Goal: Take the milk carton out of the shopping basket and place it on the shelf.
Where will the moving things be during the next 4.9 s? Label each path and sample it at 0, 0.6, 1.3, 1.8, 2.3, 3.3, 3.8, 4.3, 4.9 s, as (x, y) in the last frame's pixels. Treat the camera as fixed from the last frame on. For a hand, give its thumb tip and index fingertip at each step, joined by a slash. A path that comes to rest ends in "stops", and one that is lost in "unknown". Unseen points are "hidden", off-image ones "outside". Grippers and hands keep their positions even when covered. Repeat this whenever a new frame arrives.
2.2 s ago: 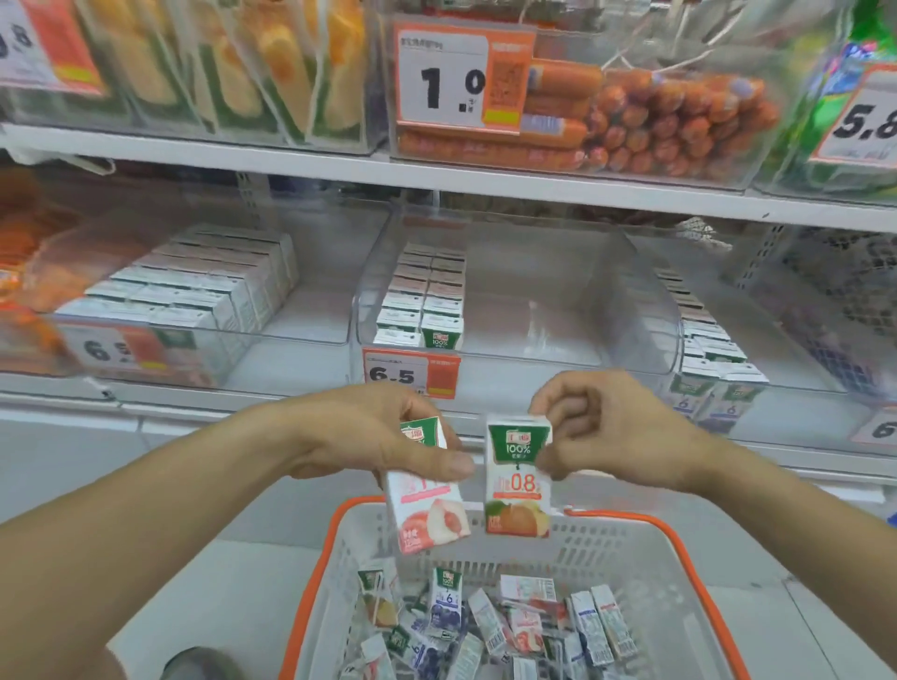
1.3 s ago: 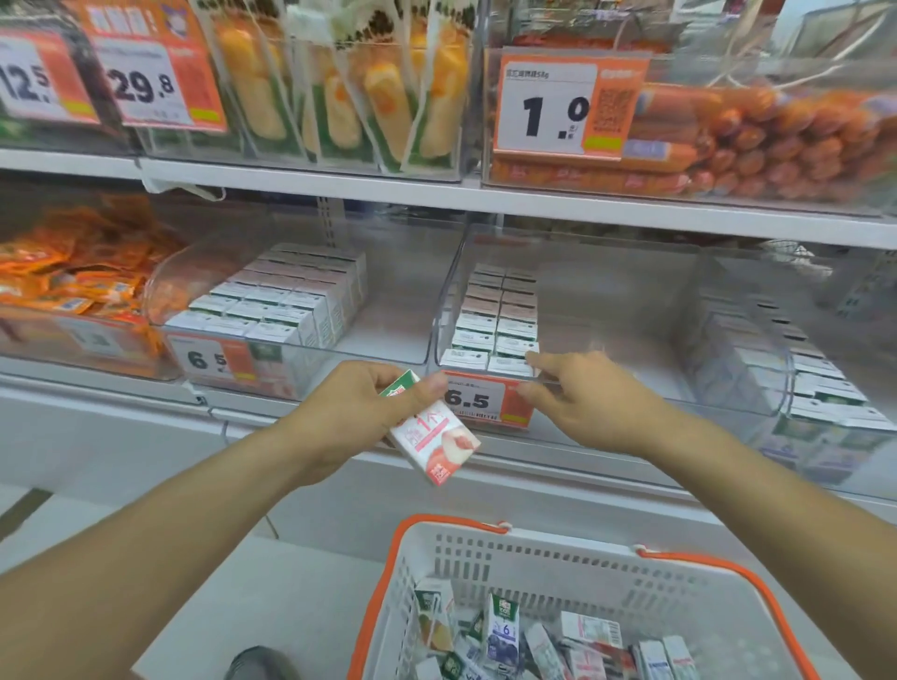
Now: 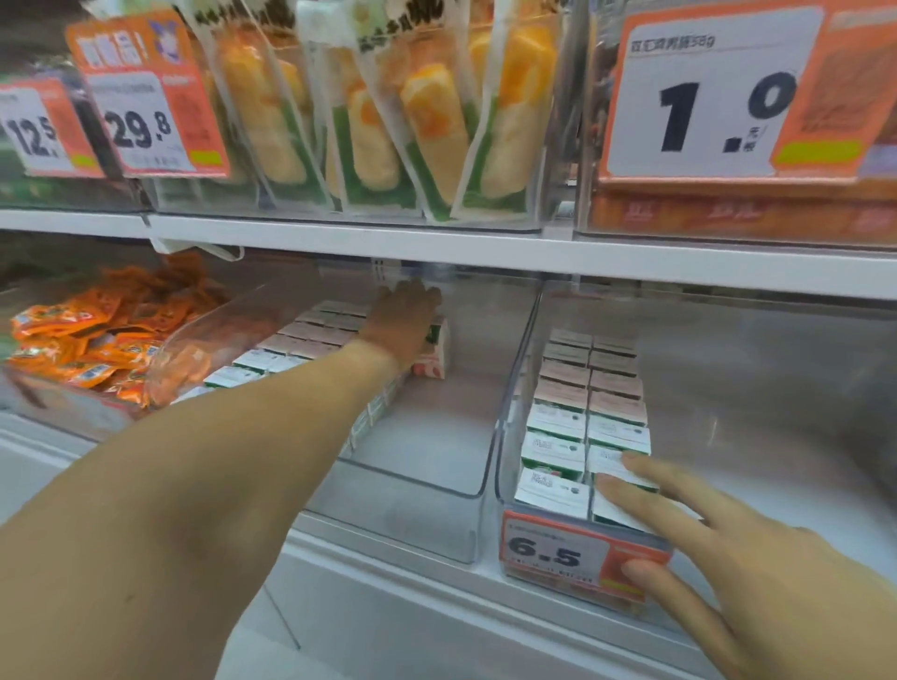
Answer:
peach juice carton: hidden hidden hidden outside outside outside (624, 668) (557, 582) (448, 478)
orange juice carton: hidden hidden outside outside outside outside (894, 536) (663, 394) (658, 394)
left hand: (416, 340)/(432, 299) (541, 677)/outside outside outside outside outside outside/(707, 649) (601, 622)/(597, 555) (504, 485)/(484, 416)
right hand: (619, 541)/(580, 468) (697, 604)/(704, 599) outside outside outside outside outside (661, 392)/(669, 360) (625, 560)/(621, 513)

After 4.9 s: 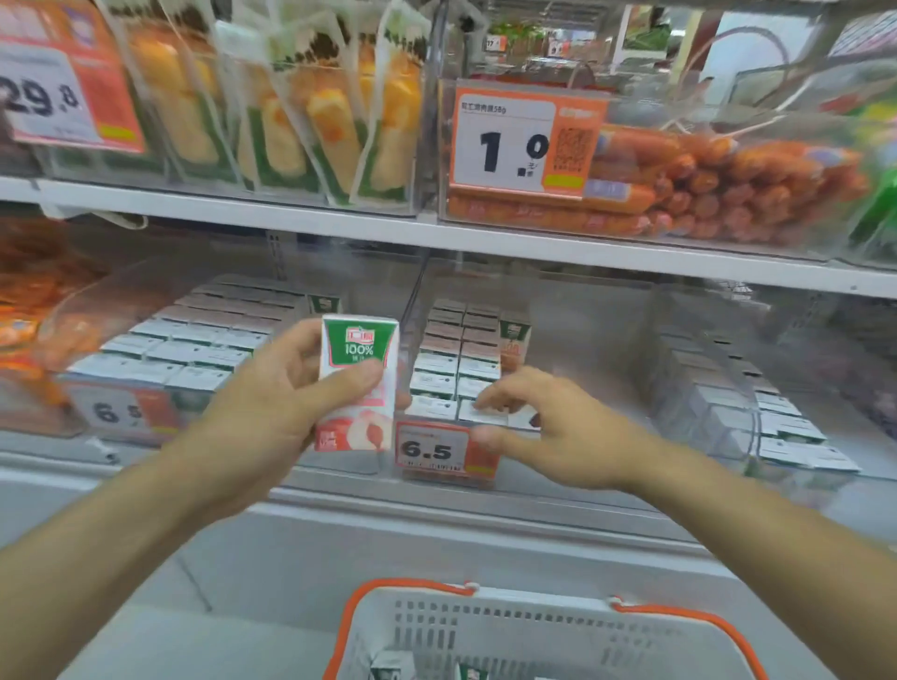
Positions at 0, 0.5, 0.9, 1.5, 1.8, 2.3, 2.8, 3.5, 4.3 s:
peach juice carton: (356, 384) (321, 331) (324, 327) (323, 337) stops
grape juice carton: (471, 672) (471, 672) (471, 672) (471, 672) (471, 672) outside outside (580, 634) (546, 531)
peach juice carton: outside outside outside outside outside outside outside (675, 629) (654, 557)
left hand: (393, 374)/(380, 341) (322, 339)/(323, 302) (311, 324)/(315, 285) (445, 533)/(435, 537) outside outside outside (671, 644)/(664, 651) (700, 646)/(646, 577)
right hand: (476, 434)/(477, 413) (474, 451)/(474, 414) (472, 461)/(475, 420) (520, 470)/(517, 462) outside outside outside (665, 662)/outside (700, 595)/(627, 505)

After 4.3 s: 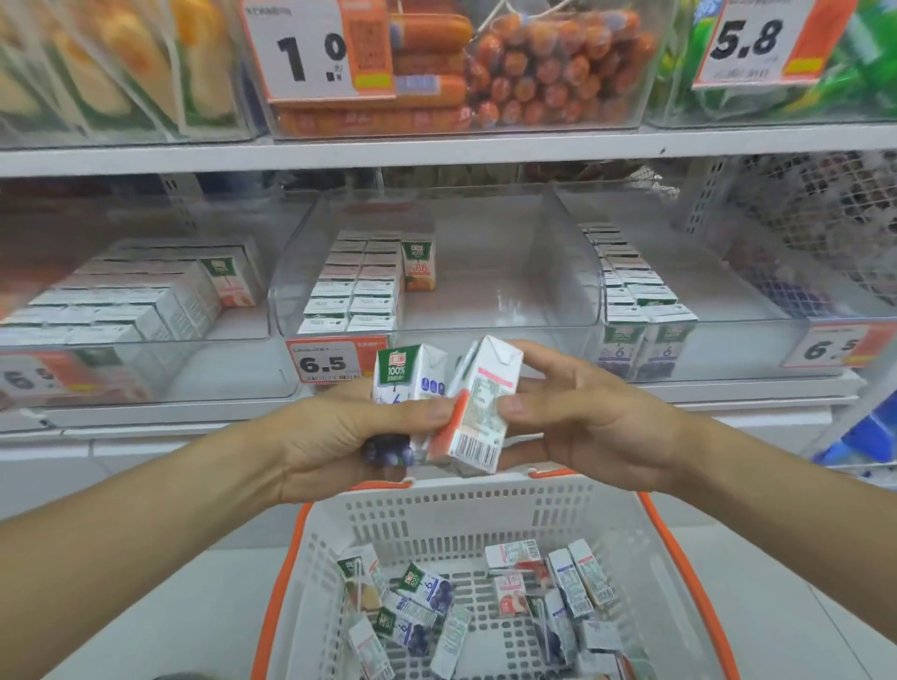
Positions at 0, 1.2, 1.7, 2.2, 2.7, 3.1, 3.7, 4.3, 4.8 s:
grape juice carton: (405, 404) (46, 378) (93, 361) (306, 367) (727, 227) (708, 237) (639, 244) stops
peach juice carton: (479, 404) (187, 264) (210, 287) (218, 293) stops
left hand: (444, 437)/(468, 418) (66, 383)/(79, 370) (107, 361)/(121, 350) (317, 381)/(337, 339) (621, 340)/(589, 252) (638, 344)/(612, 248) (648, 341)/(611, 248) (612, 353)/(605, 305) (437, 610)/(432, 588)
right hand: (498, 419)/(461, 369) (193, 256)/(209, 221) (212, 286)/(225, 241) (323, 355)/(332, 328) (742, 259)/(777, 213) (709, 239)/(722, 213) (649, 242)/(662, 218) (662, 401)/(650, 365) (534, 586)/(526, 559)

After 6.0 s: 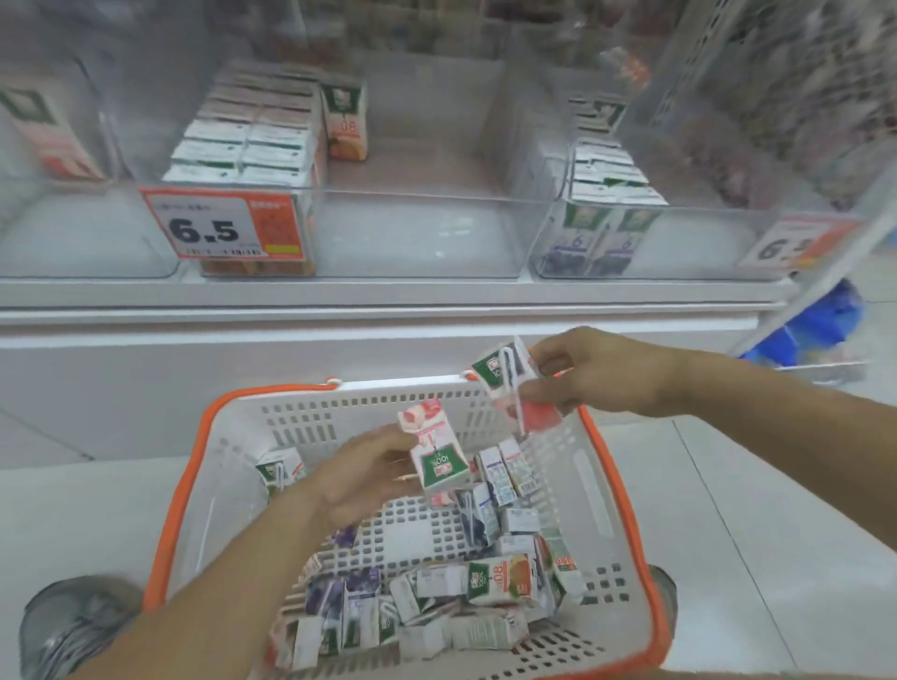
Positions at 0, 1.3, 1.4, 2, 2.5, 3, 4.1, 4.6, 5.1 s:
peach juice carton: (433, 446) (317, 278) (324, 296) (371, 330) (329, 342) outside (16, 156) outside hidden
peach juice carton: (516, 386) (430, 304) (427, 304) (337, 377) (359, 351) outside (51, 129) outside hidden
left hand: (425, 443)/(437, 438) (329, 251)/(336, 276) (334, 262)/(356, 288) (399, 311)/(403, 349) (347, 322)/(368, 305) outside (9, 161)/(18, 82) (320, 331)/(317, 329) (412, 522)/(398, 495)
right hand: (521, 392)/(521, 396) (392, 284)/(387, 307) (393, 289)/(382, 305) (346, 362)/(358, 312) (343, 351)/(327, 280) (415, 234)/(415, 184) (446, 266)/(432, 197) (430, 339)/(415, 317) (472, 511)/(475, 464)

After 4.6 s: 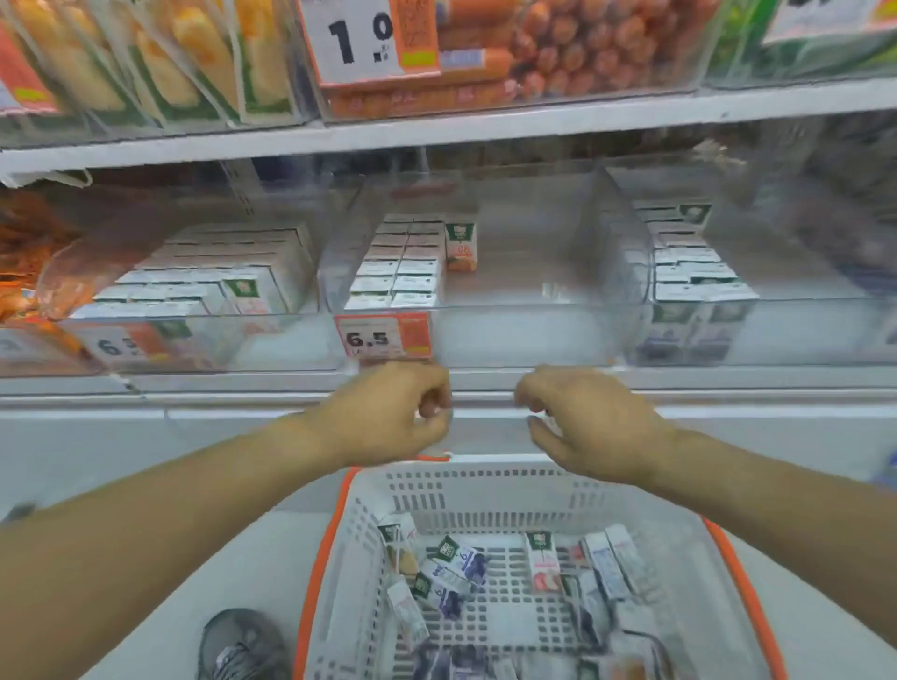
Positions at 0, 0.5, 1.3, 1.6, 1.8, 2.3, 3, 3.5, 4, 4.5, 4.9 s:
peach juice carton: (542, 561) (542, 561) (545, 583) (535, 560) (567, 530) (651, 473) (641, 319) (615, 294) (605, 286) (329, 264) (229, 279)
grape juice carton: (586, 606) (586, 606) (583, 562) (610, 538) (654, 513) (753, 408) (778, 217) (705, 225) (696, 221) stops
left hand: (444, 410)/(441, 409) (515, 600)/(501, 569) (549, 598)/(529, 571) (552, 575)/(536, 549) (577, 542)/(560, 510) (691, 450)/(676, 402) (662, 313)/(639, 316) (639, 272)/(622, 289) (612, 264)/(603, 278) (350, 284)/(340, 239) (240, 291)/(233, 256)
right hand: (531, 419)/(518, 400) (578, 598)/(580, 547) (578, 610)/(585, 558) (604, 559)/(605, 523) (650, 488)/(646, 488) (708, 354)/(705, 379) (767, 228)/(796, 228) (688, 236)/(729, 203) (652, 260)/(645, 255) (401, 325)/(408, 276) (454, 337)/(458, 317)

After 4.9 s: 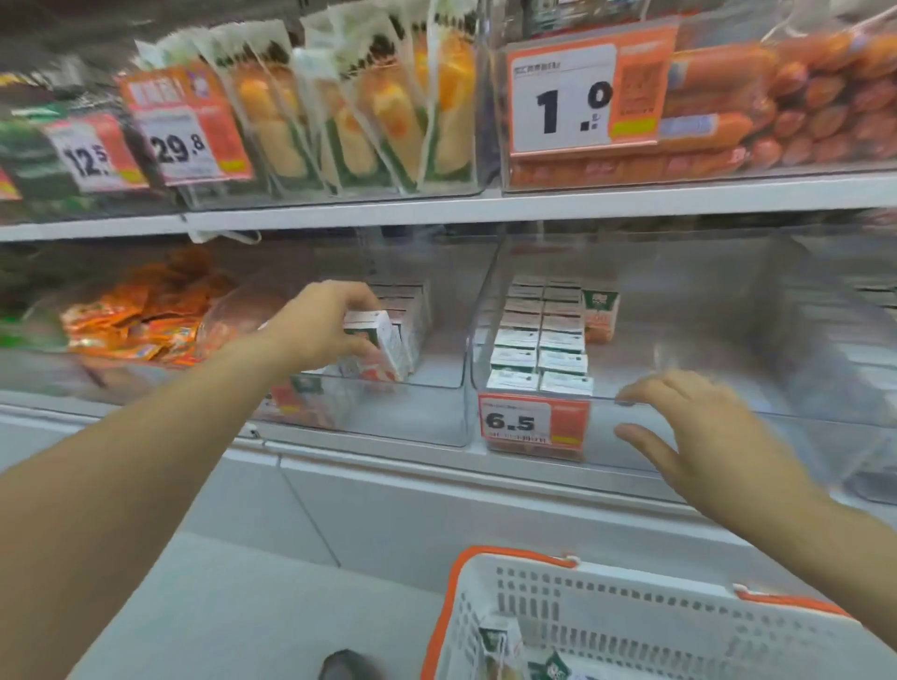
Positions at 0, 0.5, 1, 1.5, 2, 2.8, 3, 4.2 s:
peach juice carton: (373, 345) (371, 375) (371, 375) (371, 375) (371, 375) (371, 375) (371, 375) hidden
grape juice carton: (555, 669) (555, 669) (555, 669) outside outside (760, 537) (760, 543) outside
peach juice carton: outside outside outside outside outside (649, 583) (692, 603) (798, 382)
left hand: (379, 356)/(376, 319) (367, 321)/(363, 308) outside/(528, 666) outside outside (720, 521)/(754, 555) (793, 582)/(814, 573) (812, 378)/(762, 326)
right hand: (620, 437)/(623, 412) (630, 430)/(624, 397) outside/(626, 678) outside/(573, 668) outside (764, 667)/(726, 508) (758, 672)/(732, 509) outside

